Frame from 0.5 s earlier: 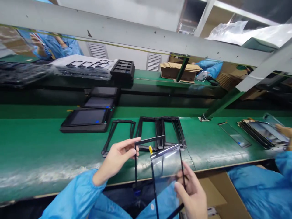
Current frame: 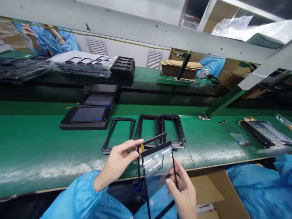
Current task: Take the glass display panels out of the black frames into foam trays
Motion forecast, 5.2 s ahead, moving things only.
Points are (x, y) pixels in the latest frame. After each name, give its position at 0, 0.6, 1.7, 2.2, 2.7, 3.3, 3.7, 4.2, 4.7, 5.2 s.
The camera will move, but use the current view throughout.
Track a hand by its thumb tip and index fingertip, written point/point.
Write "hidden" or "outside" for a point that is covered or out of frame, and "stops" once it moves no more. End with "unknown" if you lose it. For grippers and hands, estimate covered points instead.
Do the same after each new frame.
glass touch panel with black border: (160, 181) (174, 181) (171, 187) (173, 185) (168, 184) (162, 184) (161, 182) (156, 178) (154, 176) (154, 174)
black plastic tablet frame: (153, 167) (137, 180) (144, 194) (147, 198) (156, 184) (155, 175) (156, 175) (157, 179) (158, 180) (158, 177)
left hand: (141, 151)/(143, 141) (138, 158)/(145, 150) (142, 162)/(142, 168) (143, 163)/(148, 167) (138, 156)/(147, 156) (137, 154)/(141, 145) (139, 156)/(142, 146) (141, 156)/(143, 145) (141, 154)/(142, 143) (141, 154)/(142, 143)
right hand: (169, 175)/(174, 161) (187, 181)/(188, 160) (186, 186)/(187, 164) (187, 186)/(189, 165) unknown

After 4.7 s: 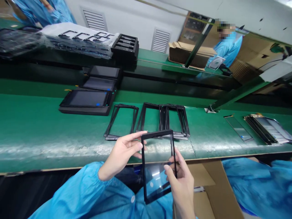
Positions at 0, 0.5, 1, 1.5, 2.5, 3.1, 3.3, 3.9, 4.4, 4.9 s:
glass touch panel with black border: (159, 166) (158, 163) (156, 175) (157, 171) (152, 162) (152, 166) (152, 166) (152, 175) (156, 171) (156, 159)
black plastic tablet frame: (158, 166) (158, 163) (156, 175) (157, 171) (152, 162) (152, 166) (152, 166) (152, 175) (156, 171) (156, 159)
left hand: (145, 143)/(146, 132) (145, 143)/(146, 132) (145, 154)/(148, 143) (151, 162)/(161, 146) (144, 145)/(137, 139) (152, 152)/(157, 150) (153, 153)/(160, 151) (151, 150)/(155, 148) (154, 165)/(161, 147) (143, 142)/(142, 132)
right hand: (167, 162)/(174, 149) (167, 163)/(175, 150) (177, 151)/(174, 147) (163, 154)/(164, 144) (185, 151)/(178, 158) (178, 156)/(174, 153) (176, 156)/(171, 152) (180, 150)/(169, 160) (166, 153)/(161, 158) (183, 155)/(179, 150)

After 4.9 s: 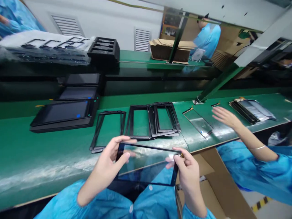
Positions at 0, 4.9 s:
left hand: (130, 149)/(129, 138) (133, 106)/(131, 105)

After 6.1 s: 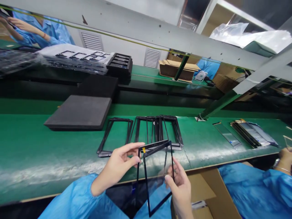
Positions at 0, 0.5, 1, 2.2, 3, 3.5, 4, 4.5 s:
glass touch panel with black border: (159, 178) (157, 175) (156, 176) (153, 181) (153, 183) (149, 171) (150, 172) (149, 179)
black plastic tablet frame: (152, 172) (154, 174) (155, 175) (153, 181) (153, 183) (149, 171) (150, 172) (149, 179)
left hand: (142, 157)/(144, 144) (143, 157)/(144, 144) (142, 156)/(143, 143) (143, 160)/(144, 148) (143, 168)/(148, 153) (138, 156)/(137, 148) (136, 154)/(132, 145) (148, 164)/(155, 163)
right hand: (167, 173)/(172, 159) (164, 174)/(172, 159) (164, 175)/(171, 160) (173, 167)/(176, 152) (167, 160)/(165, 159) (180, 160)/(173, 168) (180, 162)/(174, 159) (169, 166)/(164, 163)

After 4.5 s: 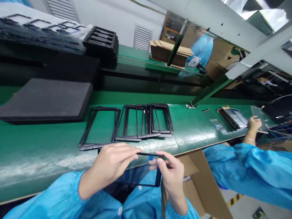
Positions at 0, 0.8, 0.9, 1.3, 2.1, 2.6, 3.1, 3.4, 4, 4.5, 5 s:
glass touch panel with black border: (137, 169) (136, 177) (136, 177) (138, 169) (134, 171) (89, 143) (61, 113) (44, 95) stops
black plastic tablet frame: (137, 169) (136, 177) (136, 177) (138, 169) (134, 171) (89, 143) (61, 113) (44, 95) stops
glass touch panel with black border: hidden hidden hidden hidden hidden hidden (205, 131) (205, 131) (195, 144) (175, 166) (156, 174)
black plastic tablet frame: (130, 122) (130, 122) (130, 122) (130, 122) (130, 122) (130, 122) (130, 122) (130, 122) (143, 129) (148, 161) (150, 165)
left hand: (136, 155)/(144, 153) (132, 151)/(135, 149) (131, 151)/(134, 147) (132, 155)/(135, 146) (132, 154)/(139, 152) (74, 122)/(70, 101) unknown
right hand: (158, 155)/(153, 152) (162, 149)/(153, 151) (162, 149)/(152, 151) (167, 146)/(160, 141) (160, 158)/(157, 155) (163, 140)/(159, 134) (164, 143)/(159, 141) (167, 144)/(162, 141) (187, 152)/(187, 145) (182, 161)/(185, 149) (161, 162)/(164, 149)

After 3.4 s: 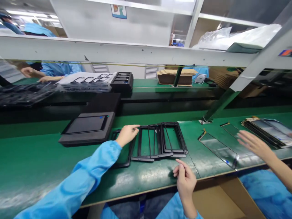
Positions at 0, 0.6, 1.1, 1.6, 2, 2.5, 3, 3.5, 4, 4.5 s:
glass touch panel with black border: (219, 149) (216, 164) (189, 188) (167, 193) (162, 187) (159, 184) (159, 184) (161, 190) (158, 187) (155, 175)
black plastic tablet frame: (143, 143) (156, 148) (160, 179) (161, 182) (162, 187) (161, 188) (161, 189) (160, 199) (159, 196) (155, 183)
left hand: (139, 128)/(137, 127) (146, 131)/(144, 124) (150, 158)/(151, 148) (149, 164)/(151, 153) (150, 167)/(151, 154) (148, 166)/(149, 152) (149, 166)/(150, 155) (146, 175)/(148, 163) (152, 184)/(159, 166) (143, 167)/(138, 157)
right hand: (183, 164)/(178, 161) (211, 177)/(210, 167) (200, 185)/(204, 171) (176, 185)/(179, 170) (174, 186)/(180, 169) (173, 185)/(179, 169) (177, 183)/(182, 167) (178, 170)/(175, 168) (167, 173)/(166, 169) (186, 170)/(179, 179)

